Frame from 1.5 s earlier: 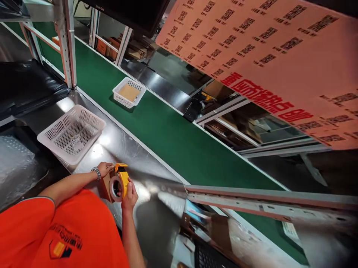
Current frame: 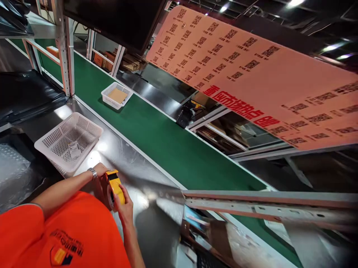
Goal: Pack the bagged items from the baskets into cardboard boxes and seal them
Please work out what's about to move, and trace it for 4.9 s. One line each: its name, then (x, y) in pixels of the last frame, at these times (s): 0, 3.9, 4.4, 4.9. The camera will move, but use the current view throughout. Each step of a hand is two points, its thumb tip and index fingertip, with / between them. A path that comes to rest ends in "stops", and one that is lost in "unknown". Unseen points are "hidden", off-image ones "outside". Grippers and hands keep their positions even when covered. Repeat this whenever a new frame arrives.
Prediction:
yellow tape dispenser: (115, 189) (144, 211) stops
small brown cardboard box: (103, 186) (118, 174) (119, 179) (119, 179)
white shipping label: (74, 150) hidden hidden (129, 200)
right hand: (116, 193)/(118, 186) (108, 179)/(123, 169) unknown

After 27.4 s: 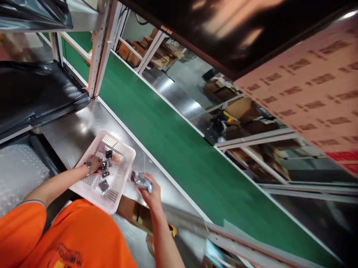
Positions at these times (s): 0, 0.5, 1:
brown folding carton: (134, 213) (134, 213) (138, 221)
handful of bagged parts: (142, 182) (144, 212) (146, 218)
left hand: (99, 170)/(101, 165) (103, 162)/(107, 162) (140, 220)/(141, 215)
right hand: (138, 186)/(138, 176) (147, 224)/(141, 211) (140, 227)/(141, 213)

